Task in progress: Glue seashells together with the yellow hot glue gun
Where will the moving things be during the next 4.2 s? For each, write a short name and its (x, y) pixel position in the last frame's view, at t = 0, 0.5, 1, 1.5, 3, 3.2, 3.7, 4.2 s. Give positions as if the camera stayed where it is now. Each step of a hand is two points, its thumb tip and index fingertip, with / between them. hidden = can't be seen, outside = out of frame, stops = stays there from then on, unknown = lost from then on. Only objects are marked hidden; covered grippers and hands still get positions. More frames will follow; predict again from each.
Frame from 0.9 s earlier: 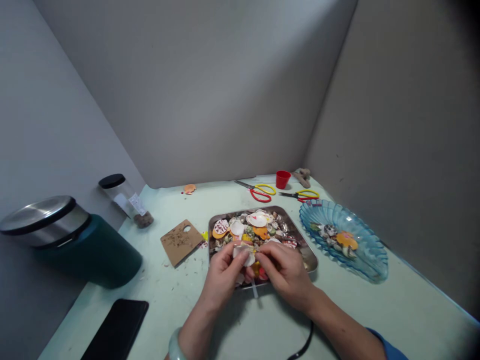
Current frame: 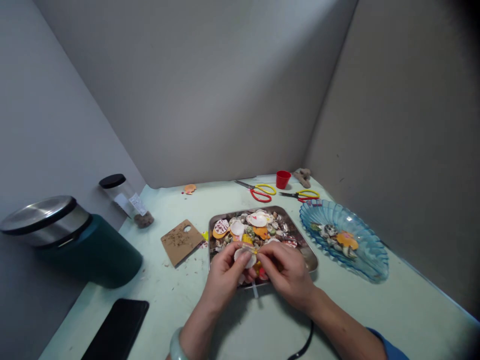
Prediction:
yellow hot glue gun: (256, 266) (256, 266) (256, 266) (256, 266) (254, 260) (254, 259) (295, 222) (268, 252)
white seashell piece: (245, 257) (245, 257) (246, 256) (246, 257) (233, 251) (232, 250) stops
left hand: (252, 250)/(252, 252) (251, 251)/(253, 252) (252, 254)/(255, 256) (252, 254)/(255, 256) (238, 239)/(239, 250) (238, 239)/(237, 246) (236, 239)/(234, 239) (235, 238)/(229, 239)
right hand: (260, 254)/(259, 261) (259, 255)/(262, 265) (259, 255)/(263, 267) (259, 257)/(264, 269) (265, 264)/(264, 246) (265, 268)/(259, 254) (283, 236)/(273, 230) (264, 271)/(260, 271)

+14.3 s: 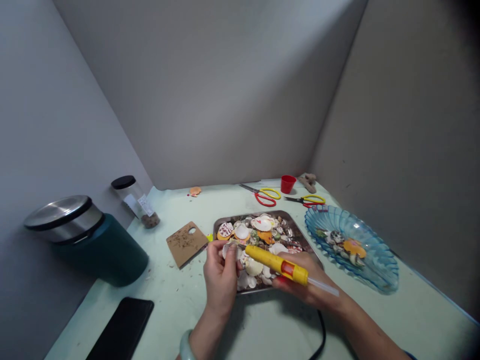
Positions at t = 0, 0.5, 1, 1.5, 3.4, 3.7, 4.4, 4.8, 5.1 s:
yellow hot glue gun: (278, 264) (279, 263) (279, 264) (287, 249) (281, 247) (281, 247) (280, 247) (286, 241) (285, 243)
white seashell piece: (231, 253) (232, 252) (236, 253) (241, 256) (249, 262) stops
left hand: (235, 243)/(228, 246) (235, 243)/(229, 245) (239, 245)/(234, 248) (248, 247)/(241, 251) (254, 256)/(250, 260) unknown
right hand: (271, 280)/(284, 283) (272, 278)/(282, 282) (270, 280)/(282, 283) (269, 263)/(270, 259) (266, 256)/(267, 263) (265, 256)/(264, 260) (266, 256)/(266, 260) (266, 252)/(266, 255) (266, 255)/(265, 254)

